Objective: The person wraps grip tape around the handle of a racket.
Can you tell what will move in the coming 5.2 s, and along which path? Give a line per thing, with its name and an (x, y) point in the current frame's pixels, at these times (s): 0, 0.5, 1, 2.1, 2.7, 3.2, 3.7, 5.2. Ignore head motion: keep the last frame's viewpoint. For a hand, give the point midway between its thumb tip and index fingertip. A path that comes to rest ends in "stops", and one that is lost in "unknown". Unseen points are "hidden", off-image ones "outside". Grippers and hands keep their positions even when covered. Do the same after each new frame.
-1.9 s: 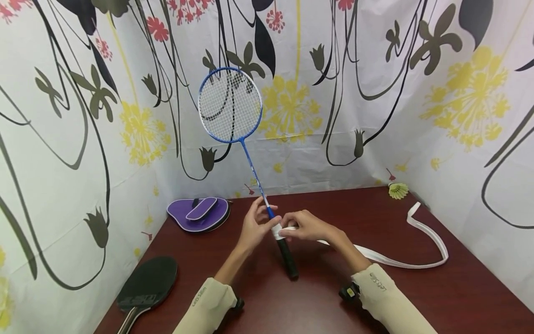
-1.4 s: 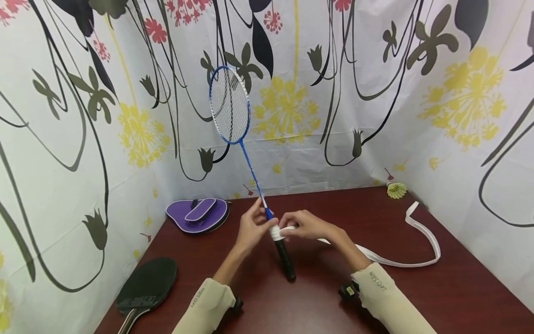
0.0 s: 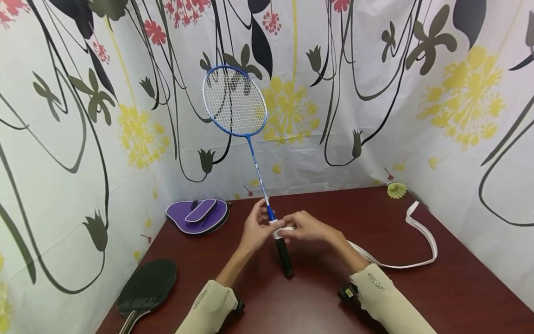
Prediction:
blue badminton racket: (255, 161) (253, 162) (250, 160) (233, 176) (234, 173) (242, 164) (246, 165) (252, 157)
white grip tape: (380, 265) (377, 264) (386, 267) (387, 267) (379, 264) (379, 263) (374, 262) (369, 258)

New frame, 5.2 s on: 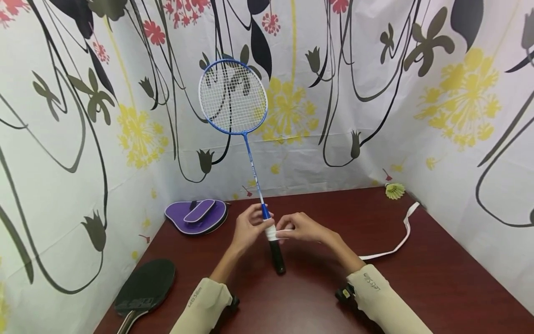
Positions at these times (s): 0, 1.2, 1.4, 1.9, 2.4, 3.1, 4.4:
white grip tape: (367, 258) (359, 257) (361, 254) (359, 255) (356, 254) (350, 250) (352, 248)

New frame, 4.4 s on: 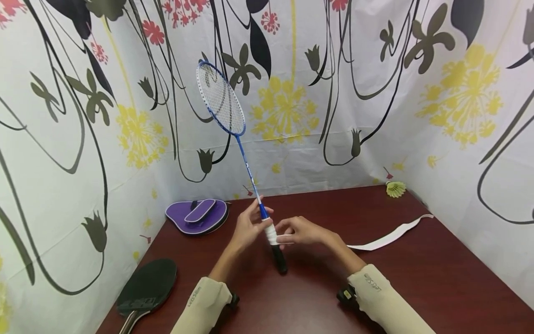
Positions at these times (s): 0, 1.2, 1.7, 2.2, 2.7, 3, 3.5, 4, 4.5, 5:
blue badminton racket: (245, 160) (244, 163) (248, 161) (249, 158) (251, 158) (252, 159) (242, 164) (237, 169) stops
white grip tape: (354, 247) (351, 246) (351, 246) (351, 245) (351, 247) (353, 248) (281, 235) (281, 237) stops

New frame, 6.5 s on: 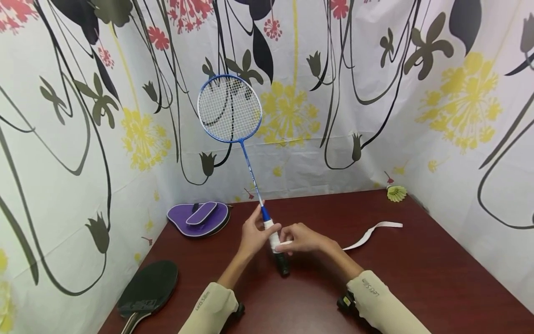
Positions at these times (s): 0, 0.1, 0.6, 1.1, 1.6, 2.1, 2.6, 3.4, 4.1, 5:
blue badminton racket: (249, 164) (249, 164) (246, 166) (241, 166) (240, 163) (240, 165) (236, 171) (231, 170) stops

